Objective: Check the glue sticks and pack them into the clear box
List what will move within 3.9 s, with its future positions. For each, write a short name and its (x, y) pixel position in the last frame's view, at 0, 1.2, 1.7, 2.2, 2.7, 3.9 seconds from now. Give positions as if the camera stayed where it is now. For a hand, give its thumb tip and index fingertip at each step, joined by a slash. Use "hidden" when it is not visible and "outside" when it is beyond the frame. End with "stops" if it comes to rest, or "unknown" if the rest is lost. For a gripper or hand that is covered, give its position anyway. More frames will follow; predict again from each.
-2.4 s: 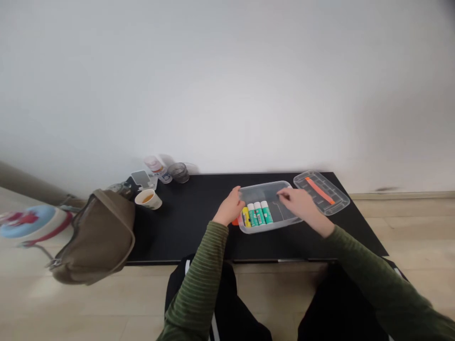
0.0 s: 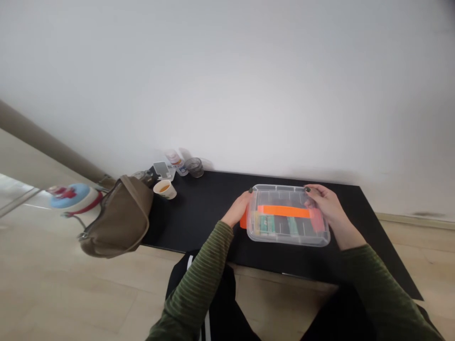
clear plastic box with orange latches: (283, 216) (287, 221) (285, 221) (286, 220) (286, 220) (289, 225)
clear lid with orange handle: (287, 213) (288, 216) (287, 216) (288, 215) (288, 216) (290, 222)
green and white glue stick: (264, 224) (264, 224) (271, 228) (273, 227) (274, 227) (273, 233)
green and white glue stick: (271, 224) (271, 224) (280, 229) (283, 228) (284, 228) (285, 236)
green and white glue stick: (292, 225) (292, 225) (319, 240) (325, 239) (328, 237) (327, 262)
left hand: (252, 191)/(258, 194) (258, 199)/(256, 195) (262, 212)/(259, 210) (262, 209)/(258, 201) (262, 208)/(257, 200) (262, 216)/(259, 212)
right hand: (305, 189)/(305, 187) (310, 193)/(308, 190) (311, 216)/(311, 211) (315, 215)/(320, 203) (316, 216)/(321, 203) (294, 279)/(293, 281)

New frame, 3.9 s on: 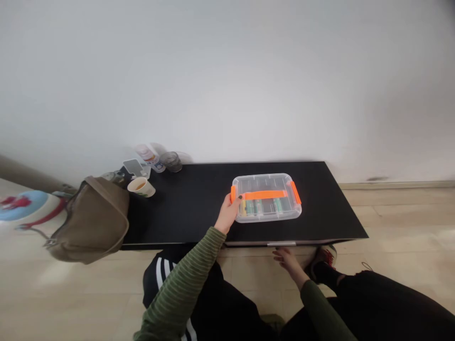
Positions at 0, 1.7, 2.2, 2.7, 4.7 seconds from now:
clear plastic box with orange latches: (266, 200) (279, 281) (260, 269) (256, 266) hidden
clear lid with orange handle: (265, 196) (278, 276) (260, 265) (256, 260) hidden
white cabinet drawer: (282, 244) (301, 284) stops
yellow glue stick: (242, 207) (248, 273) hidden hidden hidden
green and white glue stick: (250, 207) (256, 271) hidden hidden hidden
green and white glue stick: (259, 206) (266, 271) hidden hidden hidden
green and white glue stick: (278, 205) (291, 270) hidden hidden hidden
left hand: (241, 195)/(239, 194) (243, 278)/(238, 262) (238, 263)/(235, 252) (253, 284)/(255, 274) (246, 292)/(252, 235)
right hand: (277, 248)/(276, 250) (317, 263)/(298, 260) (283, 253)/(276, 253) (280, 265)/(277, 254) outside

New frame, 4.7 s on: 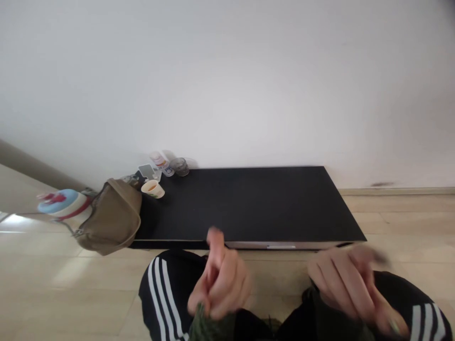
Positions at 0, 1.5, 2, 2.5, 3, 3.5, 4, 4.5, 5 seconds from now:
clear plastic box with orange latches: hidden hidden (257, 252) (257, 266) (291, 280) (292, 243) (265, 206) (264, 198) (263, 199)
clear lid with orange handle: hidden hidden (257, 248) (256, 263) (290, 274) (291, 236) (265, 202) (264, 195) (263, 195)
white cabinet drawer: (283, 245) (283, 246) (286, 263) (287, 277) (276, 280) (277, 256) (281, 246) hidden hidden
yellow glue stick: hidden hidden hidden hidden hidden (270, 244) (245, 214) (246, 204) (246, 204)
green and white glue stick: hidden hidden hidden hidden hidden (278, 244) (251, 213) (252, 204) (252, 204)
green and white glue stick: hidden hidden hidden hidden hidden (286, 245) (259, 212) (259, 203) (259, 203)
green and white glue stick: hidden hidden hidden hidden hidden (295, 247) (265, 211) (267, 199) (267, 199)
left hand: (235, 273)/(245, 228) (260, 243)/(256, 226) (262, 275)/(262, 254) (271, 317)/(270, 287) (270, 331)/(275, 316) (257, 254)/(259, 252) (241, 196)/(236, 198) (237, 186)/(237, 193) (235, 187)/(237, 194)
right hand: outside/(403, 275) (281, 250)/(283, 252) (280, 267)/(280, 274) (275, 265)/(282, 271) (315, 278)/(329, 290) (322, 240)/(320, 242) (289, 197)/(292, 204) (291, 187)/(288, 188) (287, 185)/(280, 179)

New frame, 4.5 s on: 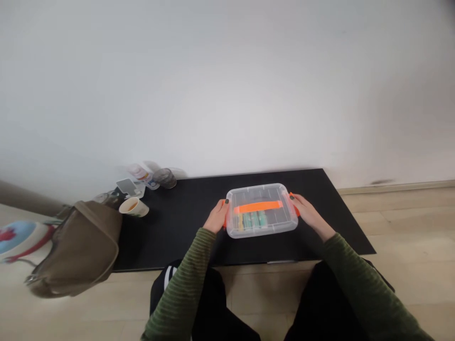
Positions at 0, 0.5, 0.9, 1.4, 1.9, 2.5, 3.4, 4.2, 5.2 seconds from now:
clear plastic box with orange latches: (261, 212) (260, 214) (261, 215) (255, 211) (239, 202) (237, 200) (235, 199) (227, 200) (227, 200)
clear lid with orange handle: (260, 207) (259, 209) (261, 210) (286, 193) (297, 187) stops
yellow glue stick: (240, 222) (240, 222) (240, 222) (235, 219) (224, 215) (220, 214) (213, 214) stops
green and white glue stick: (247, 221) (247, 221) (247, 221) (243, 218) (236, 208) (218, 210) stops
green and white glue stick: (255, 220) (255, 220) (255, 220) (251, 217) (247, 203) (244, 204) (237, 207) (266, 233) (273, 213)
green and white glue stick: (262, 219) (262, 219) (262, 219) (268, 214) (253, 200) (250, 200) (239, 201) (266, 224) (277, 204)
white glue stick cap: hidden hidden hidden (241, 209) (233, 202) (214, 206) stops
left hand: (229, 201)/(230, 208) (227, 202)/(230, 210) (227, 203)/(231, 210) (220, 202)/(224, 208) (205, 204)/(207, 206) (242, 222)/(242, 220) (242, 219)/(239, 221) (259, 223)/(257, 224) (260, 225)/(265, 216)
right hand: (291, 197)/(286, 197) (285, 197)/(278, 190) (286, 196)/(282, 192) (322, 188)/(324, 177) (308, 204)/(307, 207) (300, 212)/(293, 208) (245, 213)/(243, 204) (266, 226)/(265, 219) (277, 208)/(280, 203)

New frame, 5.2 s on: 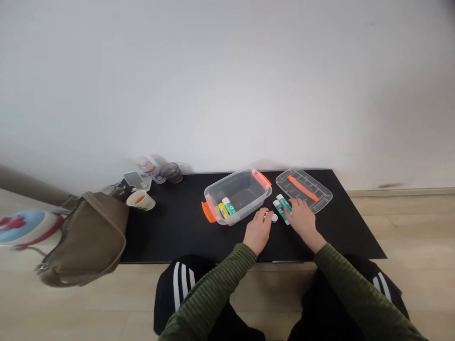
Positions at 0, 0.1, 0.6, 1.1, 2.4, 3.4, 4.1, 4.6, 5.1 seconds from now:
yellow glue stick: (223, 210) (223, 210) (221, 211) hidden (306, 207) (291, 217) (294, 220) stops
green and white glue stick: (229, 207) (229, 207) (228, 212) hidden (308, 201) (292, 207) stops
white glue stick cap: (225, 201) (225, 201) hidden hidden (260, 229) (263, 222) stops
left hand: (269, 224)/(274, 215) (270, 228)/(275, 220) (209, 200)/(203, 187) (214, 205)/(213, 187) (261, 228)/(259, 225) (261, 229)/(262, 218) (257, 305)/(283, 304) unknown
right hand: (285, 208)/(288, 203) (285, 207)/(285, 201) (223, 205)/(228, 202) unknown

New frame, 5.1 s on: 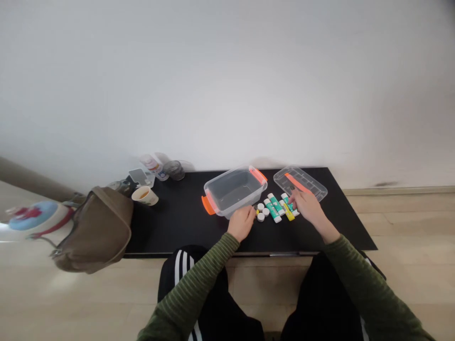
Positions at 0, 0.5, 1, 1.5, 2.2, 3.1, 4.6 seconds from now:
green and white glue stick: (289, 205) (289, 205) (288, 202) (290, 202) (275, 210) (274, 215) (266, 225)
white glue stick cap: (261, 217) (261, 217) (261, 216) (261, 217) (257, 205) (259, 210) (257, 211)
left hand: (254, 208)/(256, 220) (253, 217)/(259, 208) (259, 220)/(263, 213) (261, 221)/(263, 216) (257, 207)/(258, 202) (260, 212)/(258, 208) (261, 213)/(257, 207)
right hand: (292, 193)/(291, 205) (289, 212)/(290, 212) (292, 208)/(294, 207) (293, 208)/(295, 208) (280, 217)/(276, 210) (280, 219)/(275, 212) (267, 227)/(264, 224)

